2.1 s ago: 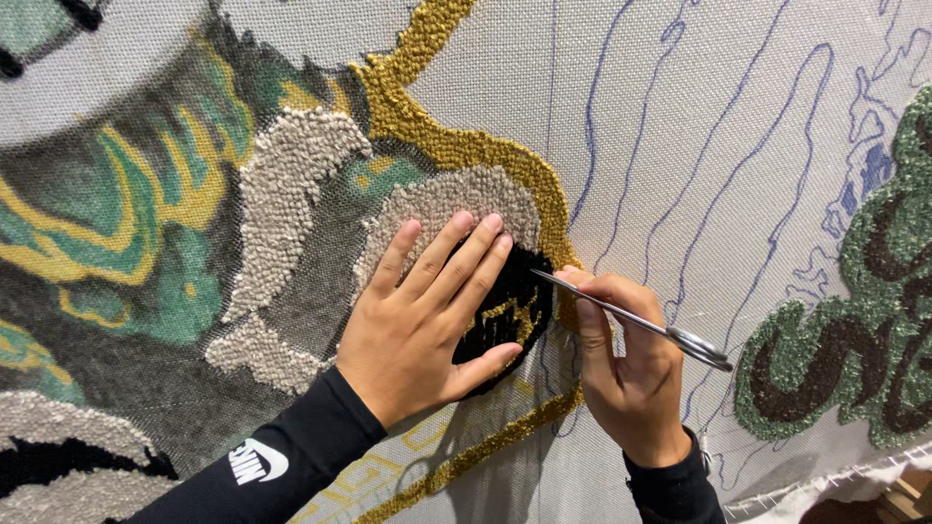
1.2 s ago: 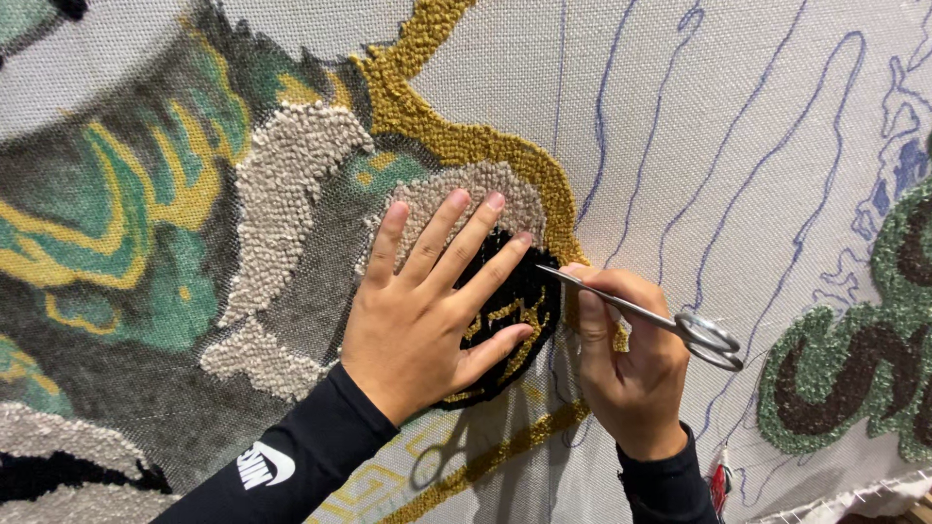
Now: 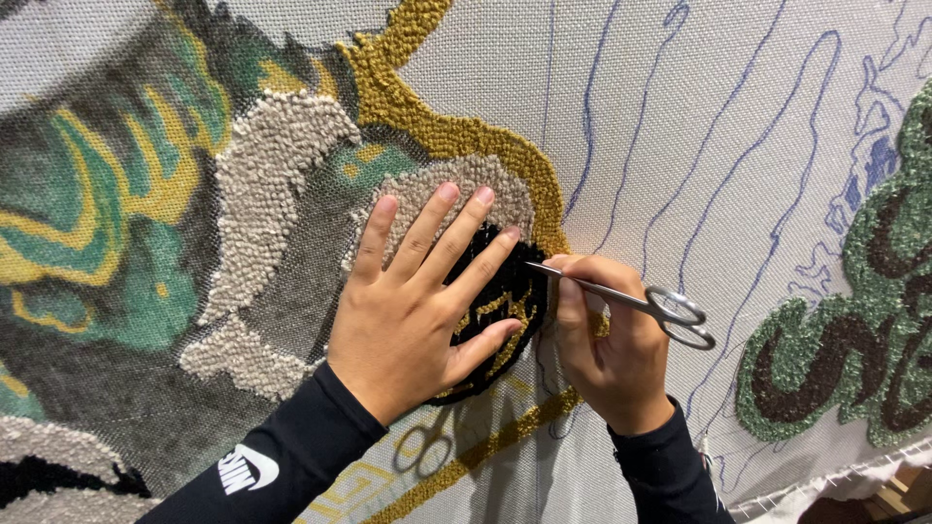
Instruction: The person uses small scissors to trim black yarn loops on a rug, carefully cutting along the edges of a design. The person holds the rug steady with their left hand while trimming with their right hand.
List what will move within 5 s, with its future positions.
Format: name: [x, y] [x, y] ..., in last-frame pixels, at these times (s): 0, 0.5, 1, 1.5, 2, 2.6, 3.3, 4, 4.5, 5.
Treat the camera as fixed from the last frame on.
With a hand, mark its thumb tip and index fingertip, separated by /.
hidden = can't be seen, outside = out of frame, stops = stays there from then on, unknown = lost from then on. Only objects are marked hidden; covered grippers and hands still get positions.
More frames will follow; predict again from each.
small metal scissors: [629, 300] [655, 301] [615, 302] [634, 305] [648, 306] [632, 311] [611, 313] [640, 320] [619, 316] [633, 322]
right hand: [563, 283]/[571, 264] [584, 279]/[590, 263] [551, 283]/[558, 269] [565, 284]/[571, 267] [576, 279]/[585, 265] [565, 285]/[570, 270] [549, 287]/[551, 277] [573, 291]/[579, 279] [556, 287]/[561, 276] [567, 294]/[574, 281]

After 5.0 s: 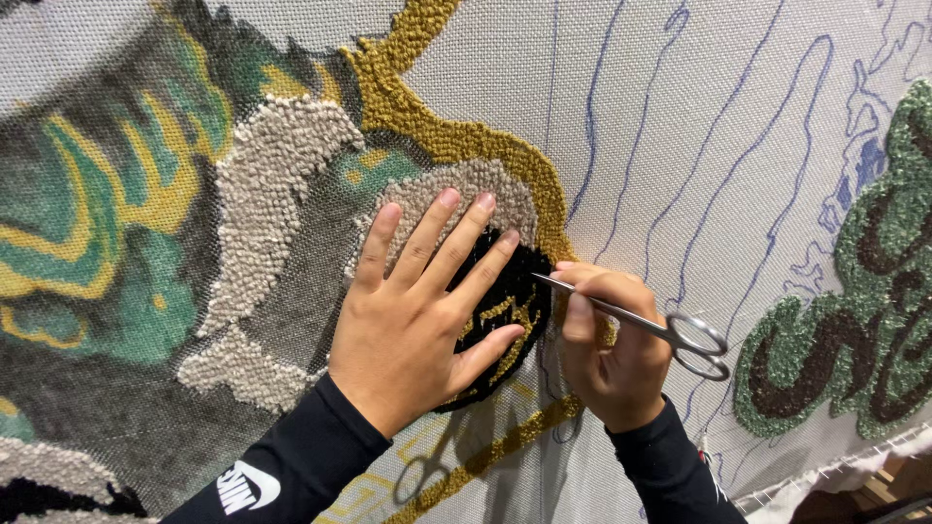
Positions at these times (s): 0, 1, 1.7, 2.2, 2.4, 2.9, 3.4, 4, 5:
small metal scissors: [644, 322] [644, 326] [613, 316] [626, 320] [607, 315] [611, 317] [620, 321] [639, 327] [629, 325]
left hand: [520, 329]/[510, 234] [523, 331]/[513, 233] [519, 332]/[506, 234] [518, 334]/[506, 237] [520, 345]/[519, 247] [515, 344]/[509, 250] stops
right hand: [576, 295]/[584, 282] [576, 296]/[584, 283] [553, 292]/[556, 280] [562, 294]/[565, 281] [549, 291]/[551, 279] [552, 294]/[556, 284] [558, 295]/[561, 285] [568, 301]/[573, 287] [561, 301]/[564, 289]

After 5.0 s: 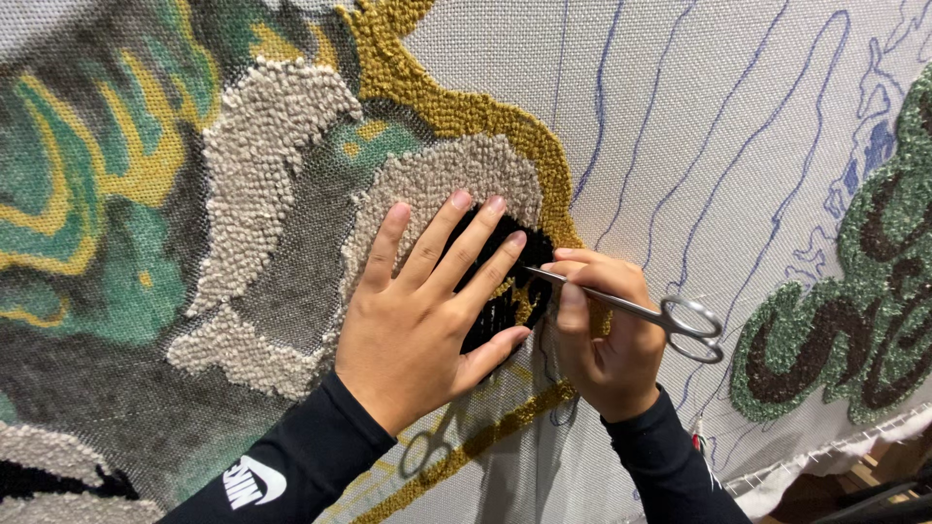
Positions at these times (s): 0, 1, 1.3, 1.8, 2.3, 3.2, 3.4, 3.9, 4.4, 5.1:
small metal scissors: [638, 310] [641, 309] [619, 303] [633, 314] [651, 317] [620, 307] [647, 315] [649, 317] [608, 302] [638, 312]
right hand: [569, 286]/[572, 273] [571, 283]/[576, 269] [552, 275]/[555, 269] [564, 288]/[569, 277] [579, 288]/[587, 276] [557, 281]/[559, 272] [576, 285]/[581, 273] [578, 287]/[584, 274] [546, 276]/[548, 266] [567, 282]/[573, 269]

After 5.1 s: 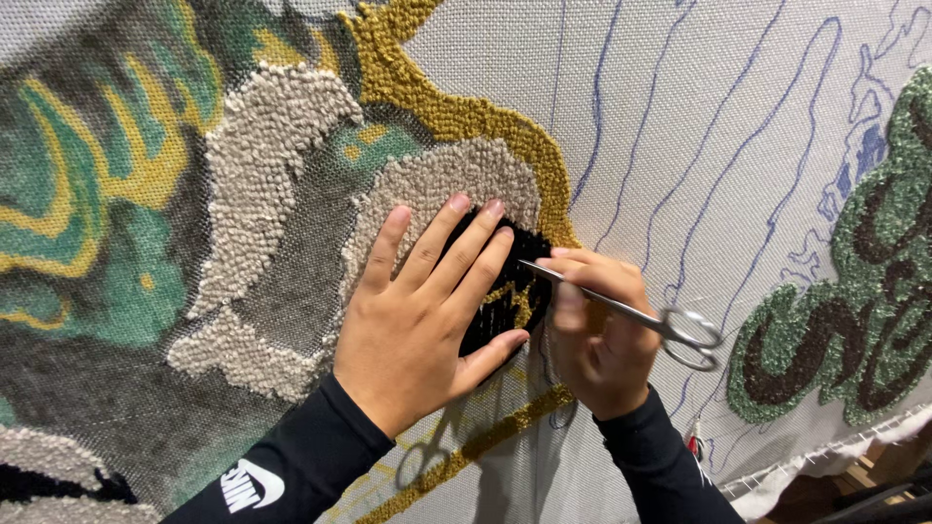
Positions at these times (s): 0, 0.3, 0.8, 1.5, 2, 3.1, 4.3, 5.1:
small metal scissors: [635, 314] [622, 312] [629, 311] [646, 316] [609, 303] [624, 306] [607, 301] [627, 306]
right hand: [565, 285]/[571, 272] [557, 281]/[558, 270] [561, 283]/[564, 270] [578, 285]/[586, 270] [551, 275]/[556, 265] [561, 279]/[568, 265] [546, 276]/[552, 265] [557, 280]/[558, 270]

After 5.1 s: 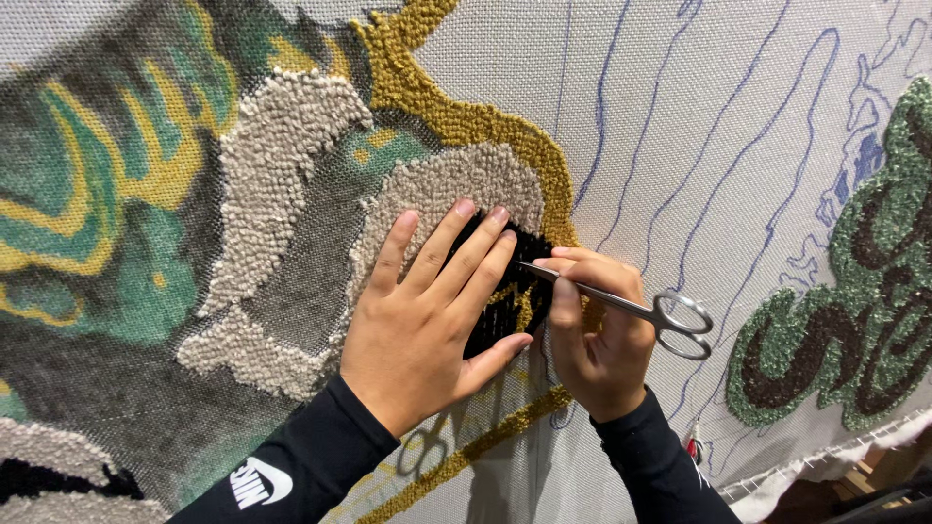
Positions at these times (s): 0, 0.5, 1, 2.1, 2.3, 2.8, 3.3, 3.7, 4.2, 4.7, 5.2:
small metal scissors: [629, 306] [609, 307] [625, 309] [642, 310] [630, 306] [627, 306] [619, 302] [616, 299] [627, 304] [629, 305] [617, 303]

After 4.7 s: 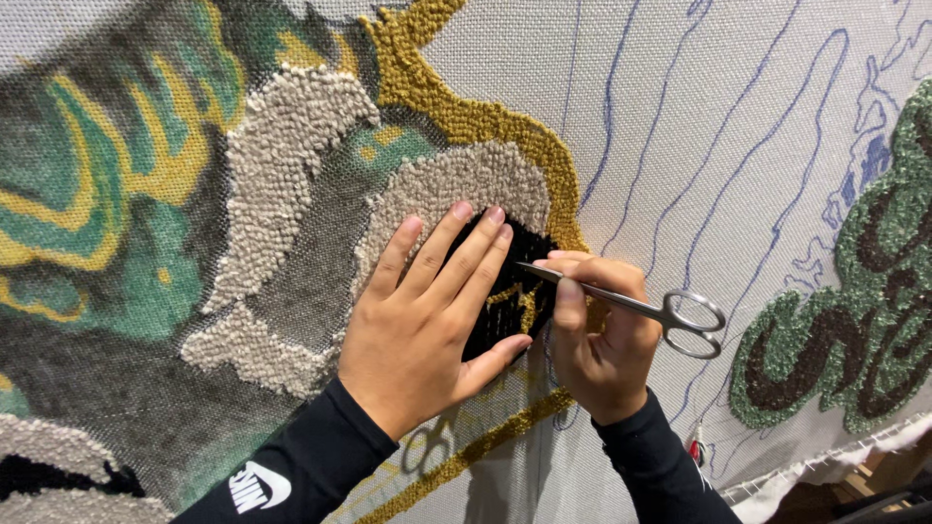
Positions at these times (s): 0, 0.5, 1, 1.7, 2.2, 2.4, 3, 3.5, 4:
small metal scissors: [636, 306] [624, 304] [634, 307] [640, 311] [641, 312] [622, 306] [722, 321] [719, 309] [676, 330]
left hand: [528, 339]/[502, 227] [527, 335]/[501, 224] [526, 338]/[500, 226] [527, 340]/[501, 228] [527, 342]/[501, 228] [528, 341]/[499, 228] [526, 345]/[523, 233] [539, 398]/[532, 291] [566, 390]/[549, 286]
right hand: [568, 283]/[573, 268] [555, 279]/[554, 271] [563, 280]/[569, 266] [571, 285]/[576, 269] [571, 286]/[574, 271] [555, 280]/[554, 270] [657, 302]/[658, 289] [657, 297]/[653, 286] [607, 307]/[614, 287]

